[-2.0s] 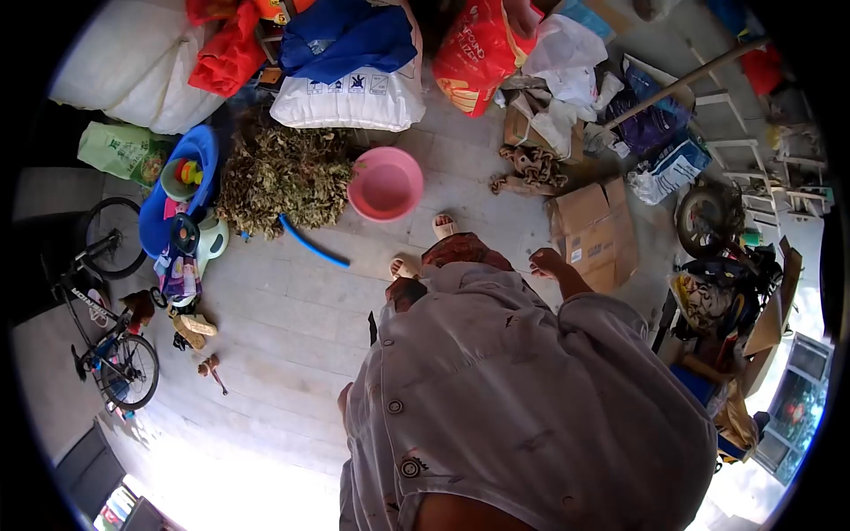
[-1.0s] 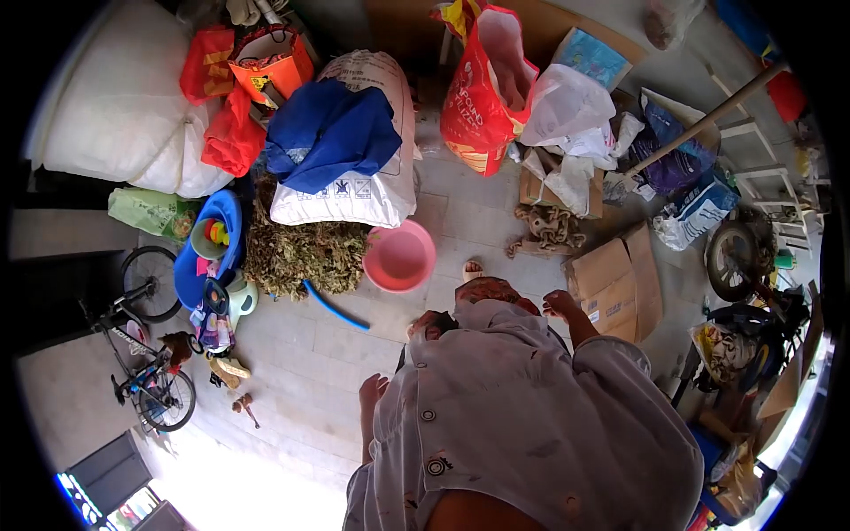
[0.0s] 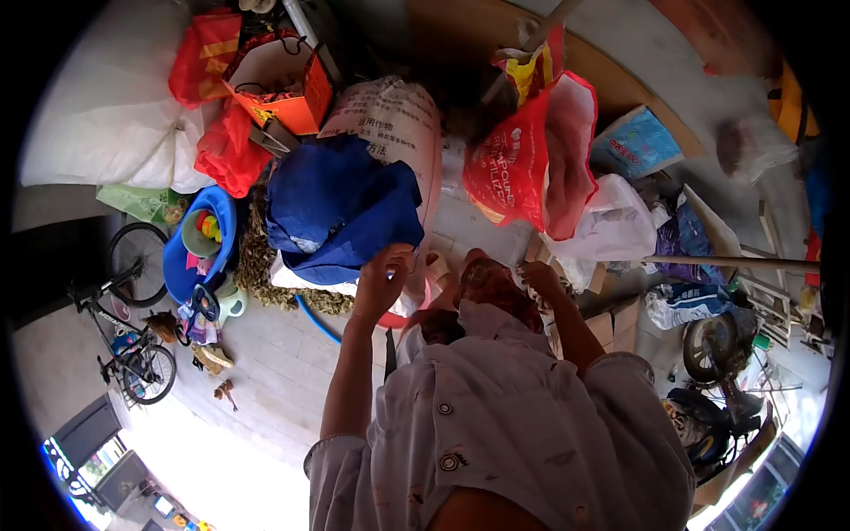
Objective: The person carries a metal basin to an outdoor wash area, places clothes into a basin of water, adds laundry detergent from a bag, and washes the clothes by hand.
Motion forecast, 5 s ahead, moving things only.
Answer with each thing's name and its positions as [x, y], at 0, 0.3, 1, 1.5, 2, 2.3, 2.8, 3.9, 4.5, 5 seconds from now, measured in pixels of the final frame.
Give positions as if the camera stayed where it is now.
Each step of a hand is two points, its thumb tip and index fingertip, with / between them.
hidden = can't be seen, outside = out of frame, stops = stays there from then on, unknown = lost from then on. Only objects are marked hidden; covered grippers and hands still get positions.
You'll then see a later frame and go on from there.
rusty chain hoist: hidden hidden hidden [444, 96] [442, 98] [442, 107] [435, 94] [422, 78] [409, 48] [413, 40]
left hand: [403, 263]/[408, 251] [379, 169]/[381, 156] [365, 91]/[362, 86] [368, 85]/[360, 91] [368, 98]/[358, 102] [367, 100]/[357, 104] [368, 99]/[359, 102] [368, 98]/[360, 99] [367, 99]/[360, 97] [367, 98]/[360, 91]
right hand: [522, 277]/[521, 276] [493, 220]/[489, 221] [453, 100]/[456, 102] [450, 94]/[465, 94] [445, 101]/[470, 98] [450, 110]/[467, 106] [442, 99]/[459, 97] [437, 83]/[443, 78] [443, 57]/[450, 51] [466, 55]/[473, 41]

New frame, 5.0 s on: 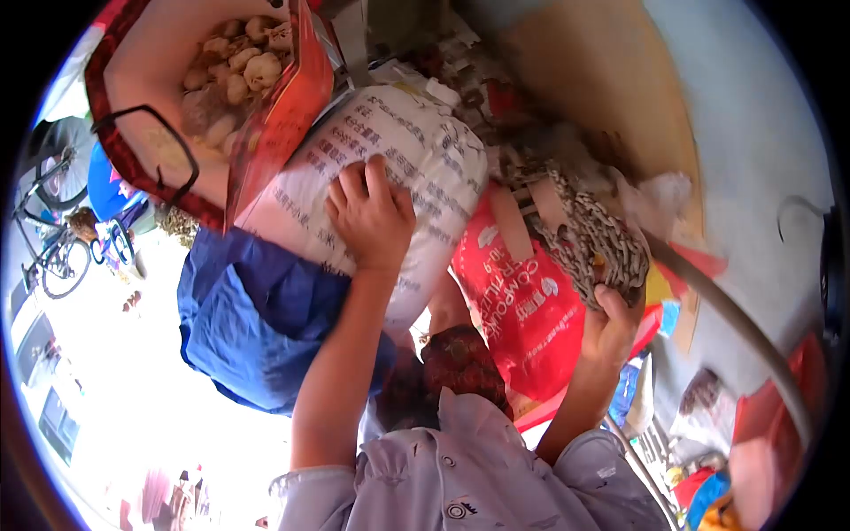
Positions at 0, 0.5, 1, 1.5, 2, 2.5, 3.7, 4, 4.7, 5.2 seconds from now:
rusty chain hoist: [571, 231] [482, 433] [442, 432] [448, 424] [455, 379] [440, 337] [441, 316] stops
left hand: [387, 186]/[381, 160] [392, 190]/[380, 176] [462, 355]/[466, 345] [401, 412]/[407, 406] [397, 392]/[403, 385] [396, 387]/[403, 380] [374, 430]/[375, 424] [329, 421]/[324, 411] [408, 520]/[423, 516] [373, 464]/[375, 454]
right hand: [604, 291]/[631, 243] [492, 489]/[528, 457] [445, 474]/[459, 463] [448, 454]/[460, 447] [454, 411]/[463, 409] [448, 358]/[454, 359] [414, 453]/[416, 450] [396, 474]/[397, 471] outside [300, 469]/[298, 466]

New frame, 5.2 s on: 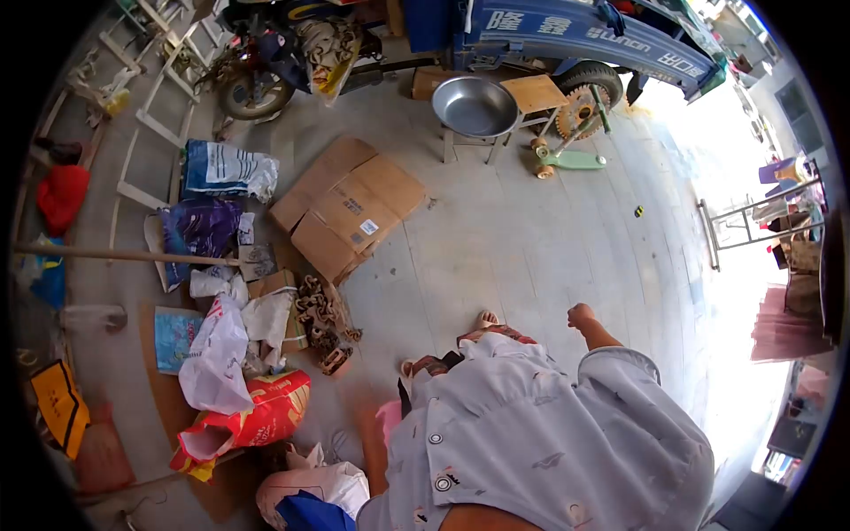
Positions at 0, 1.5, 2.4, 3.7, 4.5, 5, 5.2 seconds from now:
metal basin: [474, 106] [476, 104] [628, 224] [729, 400] [740, 423] [727, 467] [727, 484]
left hand: [363, 402]/[362, 400] [472, 129]/[469, 135] [612, 218]/[620, 216] [735, 385]/[735, 384] [745, 414]/[744, 415] [738, 454]/[737, 454] [737, 472]/[736, 471]
right hand: [568, 314]/[568, 317] [632, 305]/[626, 308] [584, 405]/[581, 402] [646, 451]/[644, 449] [692, 477]/[690, 475] [686, 504]/[685, 503] [698, 520]/[697, 519]

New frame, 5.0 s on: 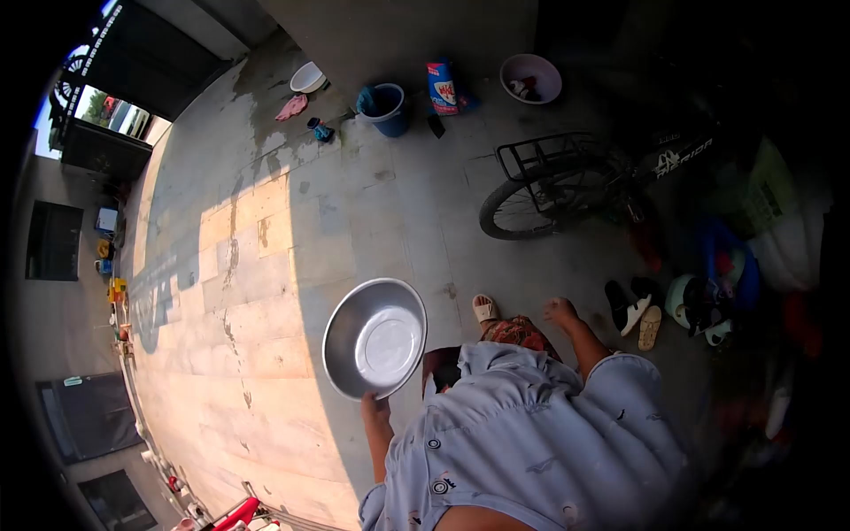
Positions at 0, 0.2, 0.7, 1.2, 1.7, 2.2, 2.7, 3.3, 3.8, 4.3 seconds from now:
metal basin: [376, 339] [351, 279] [372, 138] [452, 81] [519, 90] [547, 79] [542, 99] [543, 128] [537, 99] [515, 102]
pale pink plastic basin: [530, 80] [530, 80] [530, 80] [530, 80] [530, 80] [530, 80] [530, 80] [526, 83] [511, 76] [482, 76]
left hand: [373, 392]/[372, 388] [344, 336]/[343, 330] [342, 168]/[344, 168] [416, 80]/[413, 85] [450, 57]/[453, 55] [439, 59]/[438, 57] [483, 78]/[480, 81] [506, 83]/[504, 86] [497, 90]/[496, 94] [482, 86]/[482, 91]
right hand: [548, 312]/[546, 310] [488, 222]/[483, 222] [428, 146]/[430, 156] [483, 115]/[479, 121] [512, 122]/[518, 117] [529, 95]/[536, 94] [532, 104]/[529, 104] [527, 127]/[525, 128] [530, 102]/[534, 110] [525, 108]/[523, 112]

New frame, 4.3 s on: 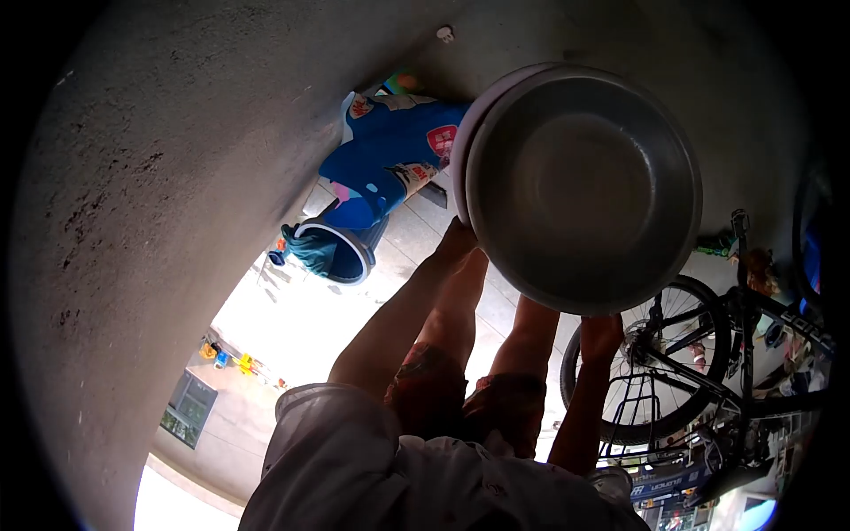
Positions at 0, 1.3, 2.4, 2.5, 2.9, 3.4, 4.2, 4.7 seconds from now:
metal basin: [583, 191] [581, 338] [460, 379] [448, 372] [411, 361] [392, 364] [362, 383] [271, 331]
pale pink plastic basin: [467, 146] [500, 337] [410, 368] [402, 362] [376, 350] [359, 351] [337, 369] [268, 329]
blue detergent bag: [385, 157] [406, 161] [373, 329] [367, 313] [356, 290] [344, 299] [290, 358] [248, 333]
teal cloth: [308, 248] [308, 248] [308, 248] [308, 248] [308, 248] [306, 272] [262, 355] [224, 335]
left hand: [496, 220]/[496, 205] [388, 221]/[393, 216] [345, 335]/[343, 324] [342, 322]/[341, 310] [310, 273]/[316, 264] [309, 292]/[314, 288] [261, 362]/[266, 364] [227, 342]/[232, 343]
right hand: [617, 302]/[611, 281] [541, 399]/[544, 376] [453, 423]/[457, 407] [443, 417]/[447, 401] [408, 404]/[406, 389] [390, 404]/[391, 390] [367, 417]/[370, 407] [281, 366]/[281, 358]

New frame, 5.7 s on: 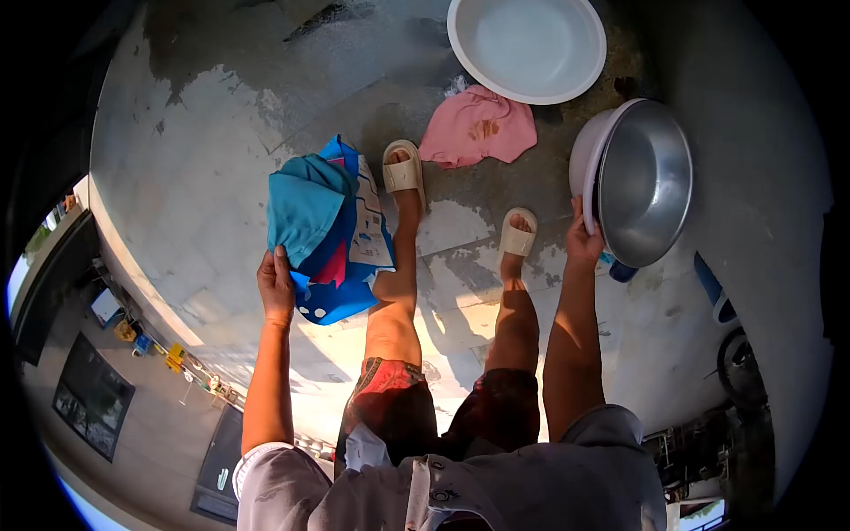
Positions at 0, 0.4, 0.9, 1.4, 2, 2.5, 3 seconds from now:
metal basin: [644, 183] [614, 172] [603, 170] stops
pale pink plastic basin: [587, 166] [564, 164] [553, 166] stops
blue detergent bag: [345, 252] [345, 211] [351, 211] [341, 203] [282, 146] [300, 24] [307, 5]
teal cloth: [307, 208] [314, 155] [319, 156] [305, 148] [230, 64] outside outside
stained pink garment: [478, 129] [478, 129] [478, 129] [397, 79] [412, 95] stops
white plastic basin: [527, 37] [527, 37] [527, 37] [527, 37] [527, 37] [527, 37] [532, 6]
left hand: [278, 248]/[291, 262] [279, 185]/[287, 203] [288, 187]/[299, 198] [278, 175]/[286, 191] [182, 87]/[193, 104] outside outside
right hand: [591, 216]/[583, 201] [569, 196]/[565, 183] [492, 152]/[499, 150] [364, 67]/[368, 43] [516, 136]/[510, 136] [513, 93]/[509, 103] [509, 42]/[514, 48]

